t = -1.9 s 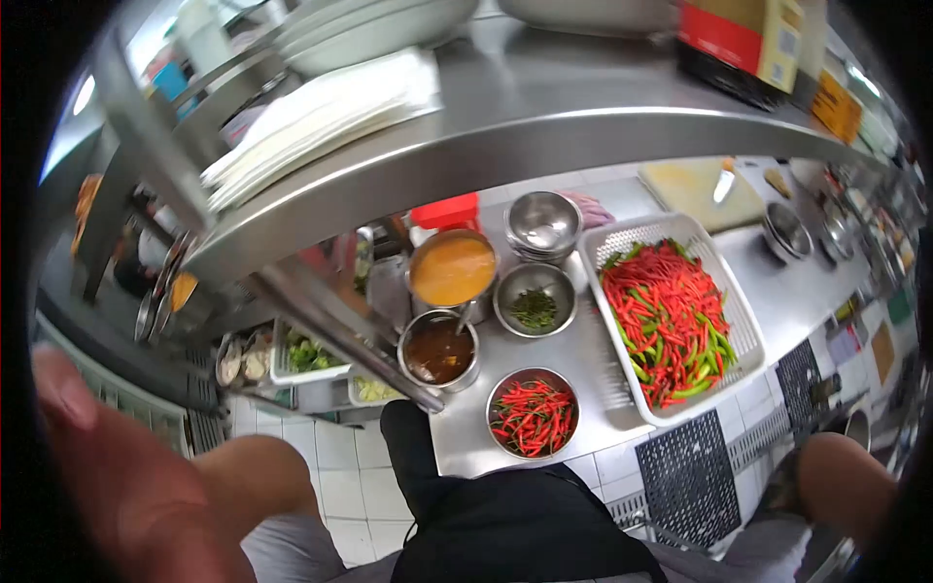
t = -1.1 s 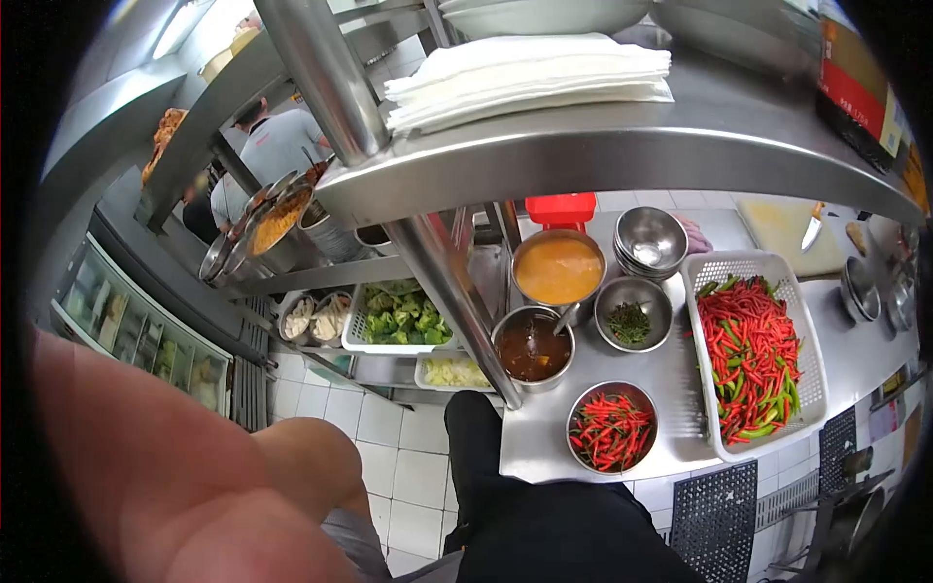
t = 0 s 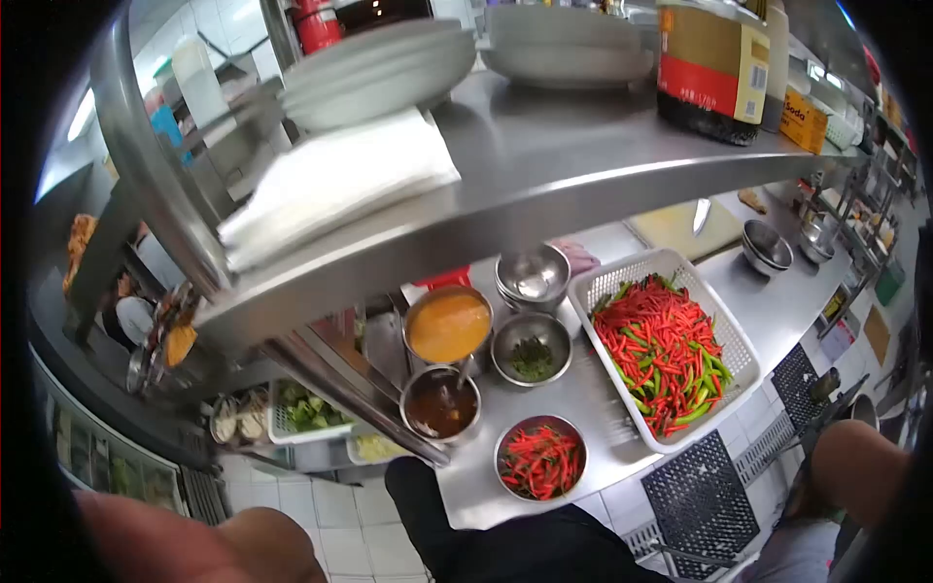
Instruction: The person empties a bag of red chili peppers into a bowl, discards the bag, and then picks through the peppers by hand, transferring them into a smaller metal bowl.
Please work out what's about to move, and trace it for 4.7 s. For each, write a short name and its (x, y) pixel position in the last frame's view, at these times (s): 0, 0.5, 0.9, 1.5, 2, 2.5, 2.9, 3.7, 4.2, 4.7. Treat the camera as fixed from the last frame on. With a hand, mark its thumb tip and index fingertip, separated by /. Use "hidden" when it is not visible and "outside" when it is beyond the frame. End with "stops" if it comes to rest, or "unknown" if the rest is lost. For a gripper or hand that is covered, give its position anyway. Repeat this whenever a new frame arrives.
handful of red chili peppers: hidden hidden hidden hidden (524, 450) (534, 457) (554, 494) (514, 469) stops
left hand: (321, 561)/(261, 514) (513, 477)/(510, 467) (530, 450)/(529, 433) (518, 459)/(518, 452) (528, 459)/(524, 448) (530, 443)/(545, 443) (565, 494)/(562, 503) (522, 469)/(529, 473) (521, 460)/(529, 460) (520, 461)/(530, 470)
right hand: outside/(819, 559) (573, 448)/(573, 444) (553, 445)/(557, 442) (553, 454)/(550, 438) (539, 443)/(540, 442) (541, 466)/(545, 459) (566, 477)/(564, 477) (550, 443)/(552, 437) (560, 447)/(566, 438) (548, 450)/(549, 444)

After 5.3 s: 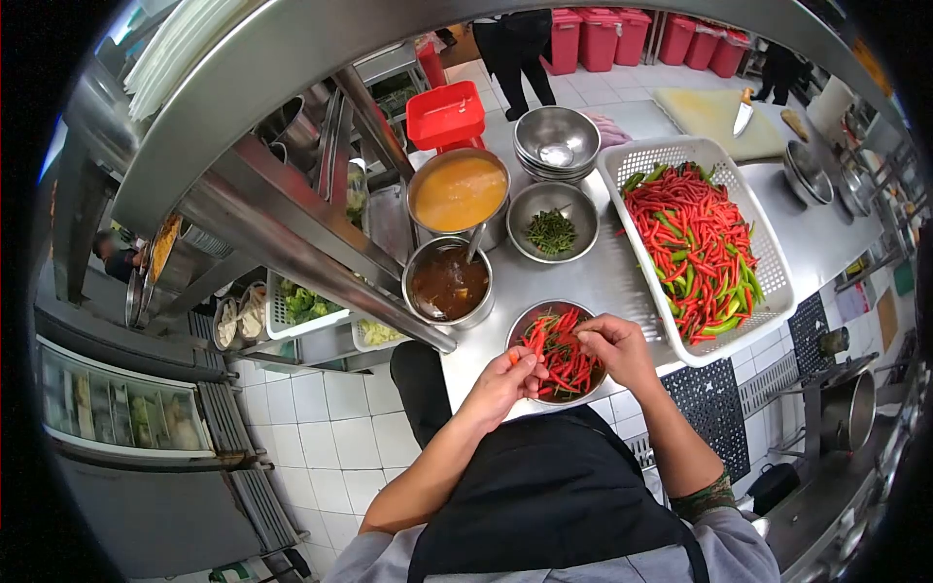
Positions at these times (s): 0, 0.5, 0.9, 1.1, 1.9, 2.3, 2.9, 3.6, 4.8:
handful of red chili peppers: (520, 363) (542, 377) (545, 387) (524, 377) (533, 362) (544, 369) (500, 359) (544, 378) (528, 382)
left hand: (533, 356)/(540, 363) (554, 378)/(568, 387) (555, 378)/(564, 396) (535, 368)/(539, 382) (548, 355)/(550, 343) (557, 367)/(563, 371) (514, 348)/(521, 358) (548, 362)/(553, 380) (534, 357)/(536, 380)
right hand: (580, 340)/(577, 330) (561, 363)/(566, 368) (568, 374)/(576, 372) (578, 353)/(574, 346) (565, 345)/(567, 340) (565, 346)/(568, 350) (572, 359)/(571, 349) (563, 376)/(562, 364) (580, 334)/(585, 331)

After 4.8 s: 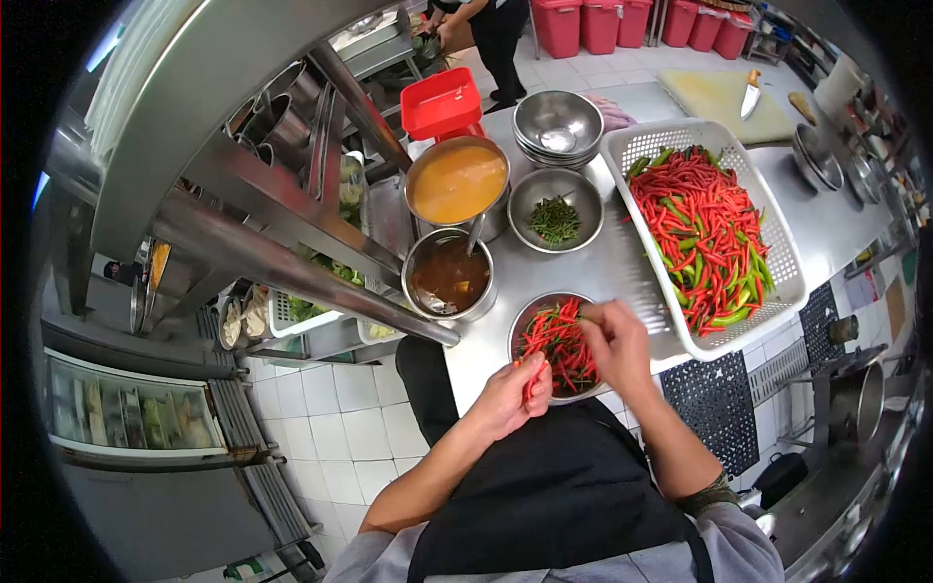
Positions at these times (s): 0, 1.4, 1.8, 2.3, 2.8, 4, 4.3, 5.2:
handful of red chili peppers: (531, 379) (528, 387) (505, 372) (526, 367) (527, 377) stops
left hand: (536, 353)/(539, 377) (537, 364)/(542, 372) (519, 349)/(521, 360) (546, 357)/(548, 373) (522, 357)/(535, 367) (540, 340)/(546, 362) (536, 344)/(550, 357) (536, 340)/(551, 342)
right hand: (584, 329)/(588, 326) (575, 345)/(565, 336) (568, 335)/(564, 331) (566, 356)/(571, 351) (559, 326)/(554, 317) (559, 349)/(568, 346) (577, 327)/(575, 319) (556, 379)/(556, 366)

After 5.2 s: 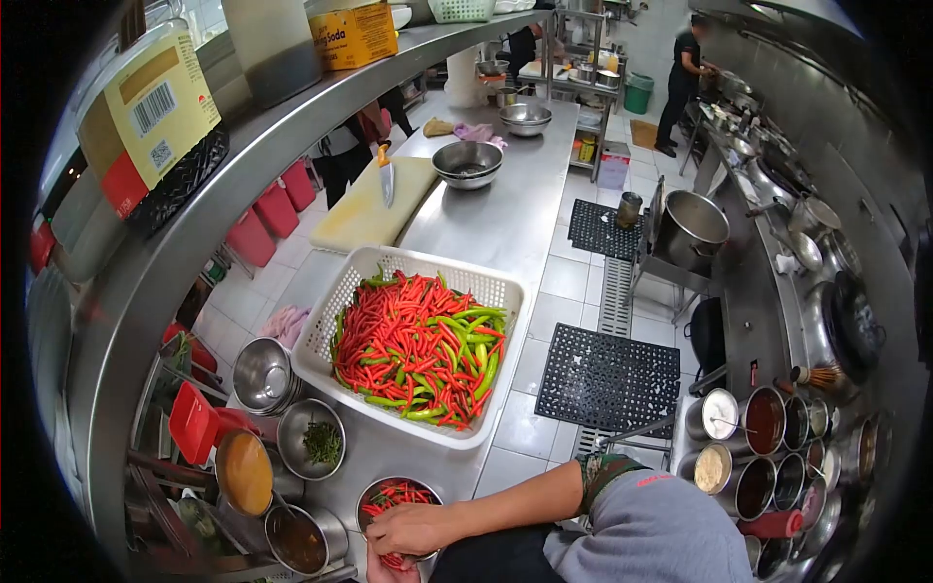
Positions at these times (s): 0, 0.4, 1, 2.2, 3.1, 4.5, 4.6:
left hand: (368, 541)/(378, 533) (381, 538)/(393, 541) (382, 542)/(391, 556) (375, 543)/(375, 542) (380, 533)/(386, 532) (396, 556)/(403, 559) (392, 559)/(401, 565)
right hand: (396, 555)/(387, 548) (382, 534)/(385, 529) (382, 539)/(393, 536) (397, 525)/(395, 522) (391, 529)/(392, 527) (442, 539)/(433, 538) (440, 545)/(435, 542)

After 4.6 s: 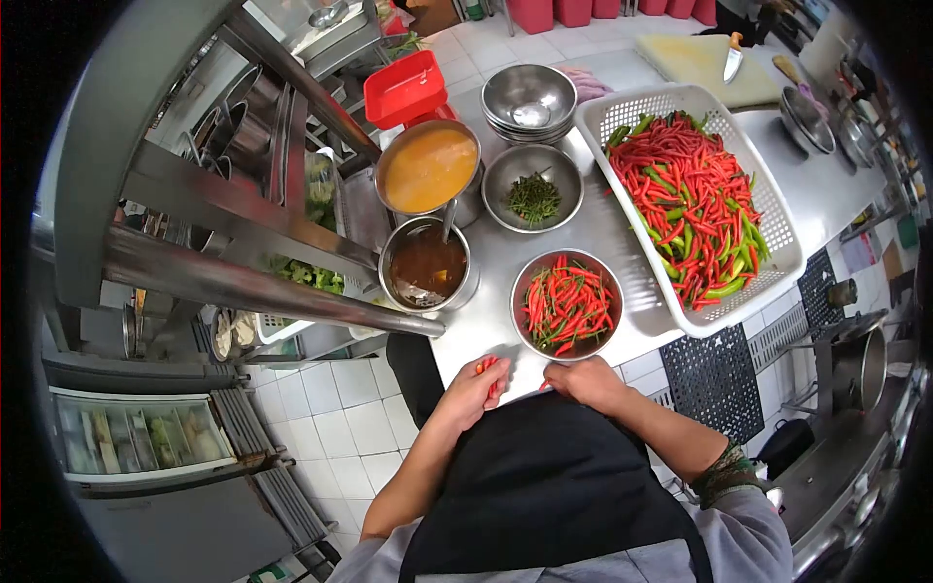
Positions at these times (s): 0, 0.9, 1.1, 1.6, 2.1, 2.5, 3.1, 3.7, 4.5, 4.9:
small metal bowl of red chilies: (566, 305) (566, 305) (575, 291) (546, 327) (548, 335) stops
handful of red chili peppers: hidden hidden hidden hidden hidden hidden (518, 348) (496, 353) (519, 352) (522, 363)
left hand: (506, 360)/(506, 371) (619, 168)/(617, 180) (541, 268)/(519, 236) (505, 340)/(493, 317) (500, 353)/(486, 328) (526, 348)/(521, 341) (521, 349)/(526, 358) (510, 355)/(513, 353) (523, 348)/(527, 345) (533, 358)/(544, 362)
right hand: (555, 384)/(551, 376) (608, 357)/(607, 350) (622, 349)/(622, 343) (554, 303)/(551, 293) (546, 317)/(544, 310) (540, 336)/(534, 330) (531, 334)/(532, 334) (536, 322)/(541, 321) (551, 348)/(553, 346) (538, 357)/(554, 354)

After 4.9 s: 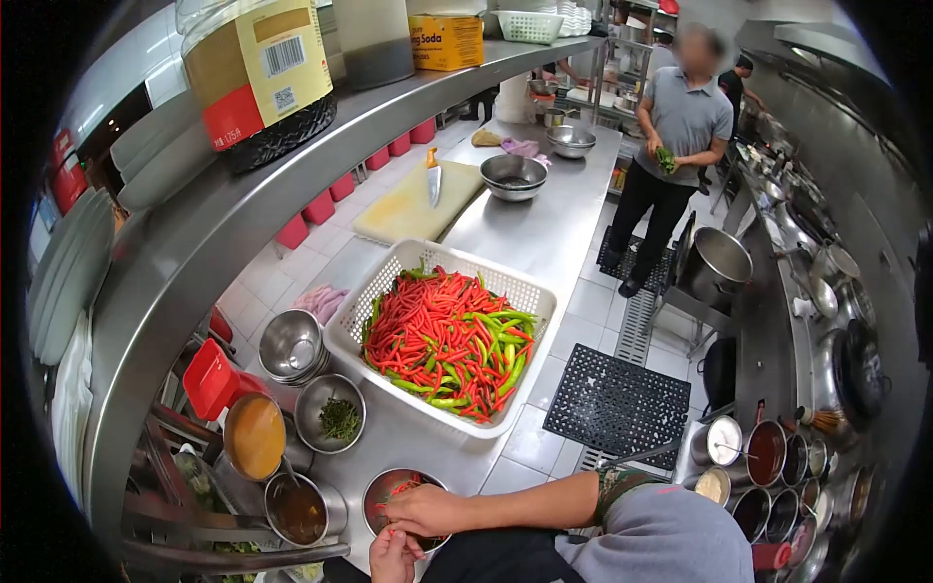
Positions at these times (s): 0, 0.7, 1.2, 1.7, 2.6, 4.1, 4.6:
handful of red chili peppers: (394, 536) (373, 549) (374, 542) (391, 545) (376, 548) (395, 540) (410, 554)
left hand: (397, 529)/(409, 527) (381, 536)/(386, 550) (373, 532)/(384, 526) (396, 532)/(408, 528) (383, 532)/(388, 544) (407, 530)/(412, 529) (396, 529)/(417, 543)
right hand: (396, 527)/(406, 518) (391, 531)/(389, 528) (373, 528)/(380, 527) (386, 530)/(391, 524) (404, 527)/(394, 522) (387, 527)/(391, 528) (397, 535)/(400, 535)

